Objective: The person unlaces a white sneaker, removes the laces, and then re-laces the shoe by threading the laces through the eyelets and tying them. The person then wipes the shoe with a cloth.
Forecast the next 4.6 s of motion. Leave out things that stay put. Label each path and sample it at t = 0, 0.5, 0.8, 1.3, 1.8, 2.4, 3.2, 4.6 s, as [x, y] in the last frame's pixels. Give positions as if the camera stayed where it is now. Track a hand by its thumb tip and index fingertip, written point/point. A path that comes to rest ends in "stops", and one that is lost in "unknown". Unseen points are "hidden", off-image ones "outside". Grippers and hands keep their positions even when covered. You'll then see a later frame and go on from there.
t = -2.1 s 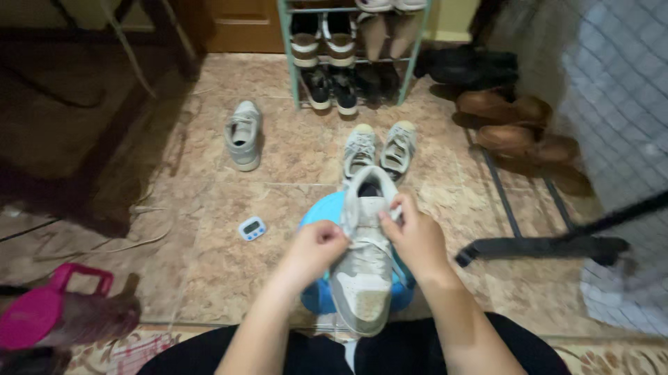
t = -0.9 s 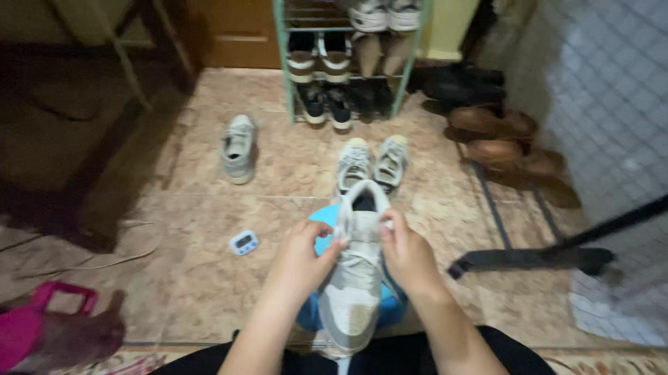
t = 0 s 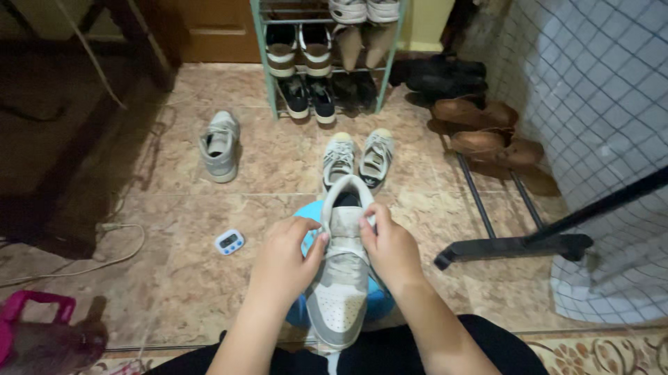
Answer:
white shoelace: [344, 253] [337, 255] [333, 258] [345, 254] [352, 237] [337, 248] [359, 251] [339, 253]
left hand: [319, 241]/[314, 232] [258, 225]/[261, 226] [244, 224]/[246, 226] [245, 214]/[242, 192] [334, 255]/[347, 226] [247, 226]/[247, 211] [356, 261]/[356, 254] [278, 245]/[274, 230]
right hand: [361, 223]/[368, 214] [363, 221]/[370, 215] [373, 242]/[381, 235] [381, 264]/[379, 271] [399, 253]/[380, 220] [371, 246]/[373, 239] [376, 257]/[377, 243] [370, 257]/[371, 249]

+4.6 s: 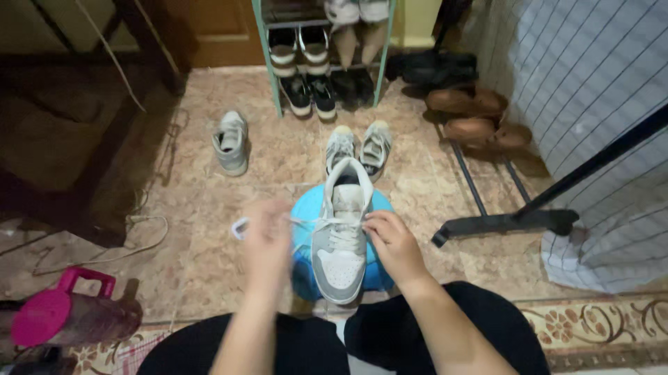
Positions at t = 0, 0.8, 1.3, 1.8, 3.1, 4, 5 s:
white and grey sneaker: [342, 231] [343, 231] [342, 218] stops
white shoelace: [340, 226] [344, 227] [346, 216] [344, 217] [348, 217] [362, 211] [366, 218]
left hand: [287, 220]/[283, 208] [355, 244]/[338, 193] [363, 225]/[322, 187] [361, 231]/[324, 187] [358, 232]/[327, 187] [355, 230]/[325, 186] [354, 229]/[317, 184]
right hand: [368, 229]/[368, 222] [360, 230]/[361, 220] [365, 211]/[366, 213] [362, 210]/[359, 212] [369, 205]/[367, 213] [410, 196]/[408, 203] [463, 199]/[463, 195]

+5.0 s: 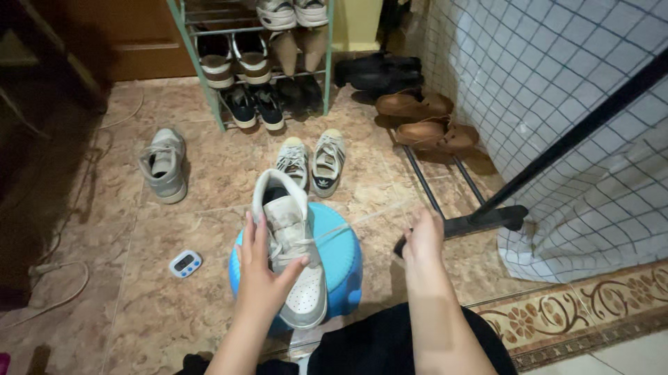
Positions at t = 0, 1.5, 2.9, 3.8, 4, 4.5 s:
white shoelace: [324, 236] [294, 239] [298, 239] [296, 245] [294, 245] [291, 243]
left hand: [306, 260]/[259, 214] [264, 253]/[264, 244] [280, 251]/[279, 238] [286, 268]/[281, 254] [274, 261]/[273, 251] [270, 256]/[271, 242]
right hand: [419, 208]/[419, 203] [339, 223]/[340, 208] [303, 248]/[319, 195] [287, 267]/[321, 201] stops

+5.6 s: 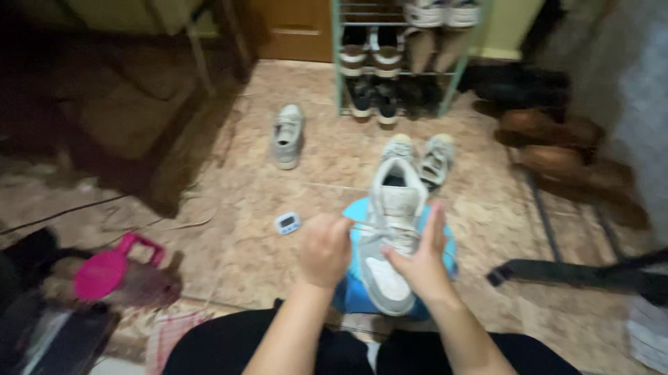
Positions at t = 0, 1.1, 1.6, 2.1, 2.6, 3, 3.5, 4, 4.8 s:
white shoelace: [384, 230] [379, 231] [386, 234] [361, 231] [394, 234] [401, 235] [408, 246] [399, 237] [405, 233]
left hand: [347, 228]/[348, 216] [367, 225]/[358, 213] [364, 229]/[364, 224] [289, 206]/[271, 181] [376, 241]/[379, 225] [386, 243]/[385, 228] [395, 253]/[403, 243] [387, 238]/[385, 217] [397, 252]/[391, 224]
right hand: [383, 251]/[439, 204] [380, 248]/[438, 206] [380, 248]/[437, 205] [401, 240]/[407, 221] [405, 246]/[410, 243] [420, 236]/[425, 233] [418, 280]/[411, 277] [412, 241]/[413, 230] [424, 233]/[433, 234]

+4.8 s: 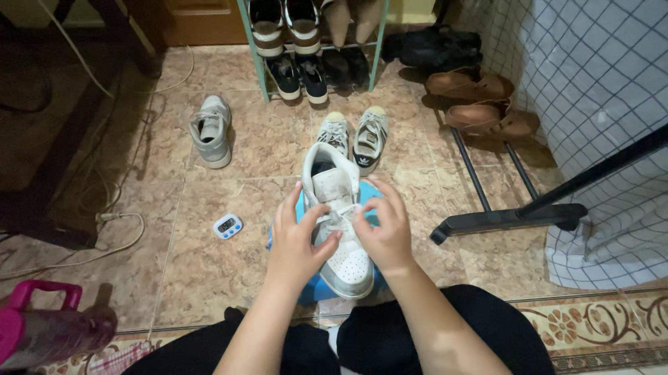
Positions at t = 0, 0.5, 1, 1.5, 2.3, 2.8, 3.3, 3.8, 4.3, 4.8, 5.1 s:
white shoelace: [342, 216] [343, 214] [349, 214] [337, 220] [350, 224] [350, 214] [358, 223] [350, 232] stops
left hand: [337, 237]/[326, 210] [338, 236]/[326, 210] [336, 236]/[324, 209] [337, 234]/[325, 208] [334, 236]/[325, 208] [335, 236]/[324, 209] [335, 240]/[325, 216] [327, 229]/[324, 213] [330, 233]/[328, 223] [331, 238]/[328, 225] [332, 232]/[328, 227]
right hand: [361, 213]/[369, 212] [352, 217]/[355, 194] [387, 195]/[386, 194] [346, 221]/[349, 216] [376, 212]/[382, 190] [380, 205]/[379, 198] [426, 185]/[436, 144] [358, 182]/[361, 181] [352, 190]/[357, 178] [346, 208]/[353, 176] [354, 211]/[357, 173]

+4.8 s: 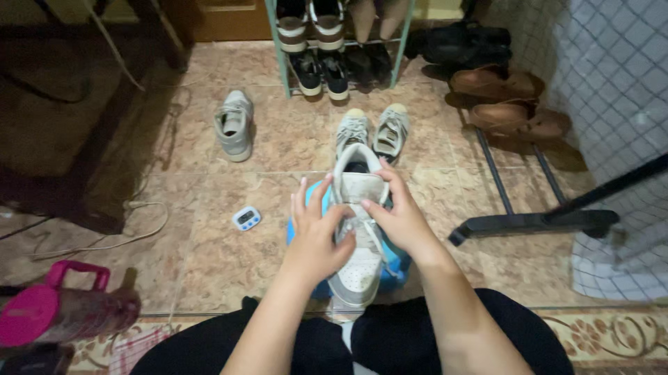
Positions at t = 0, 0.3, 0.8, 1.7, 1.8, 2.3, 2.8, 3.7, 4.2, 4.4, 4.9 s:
white shoelace: [360, 227] [364, 227] [362, 228] [361, 229] [360, 229] [322, 218] [312, 234] [353, 223] [357, 231] [370, 222] [361, 231]
left hand: [350, 234]/[347, 221] [351, 227]/[347, 222] [352, 227]/[348, 214] [351, 239]/[340, 240] [349, 251]/[338, 247] [247, 218]/[251, 213] [172, 207]/[187, 219] [313, 218]/[301, 189] [348, 242]/[353, 232] [361, 236]/[362, 227] [355, 237]/[353, 234]
right hand: [365, 204]/[374, 173] [373, 208]/[377, 169] [367, 206]/[374, 169] [367, 205]/[374, 171] [366, 205]/[373, 171] [367, 204]/[376, 170] [369, 207]/[384, 165] [431, 194]/[467, 154] [378, 234]/[378, 225] [395, 224]/[395, 215] [375, 240]/[378, 223]

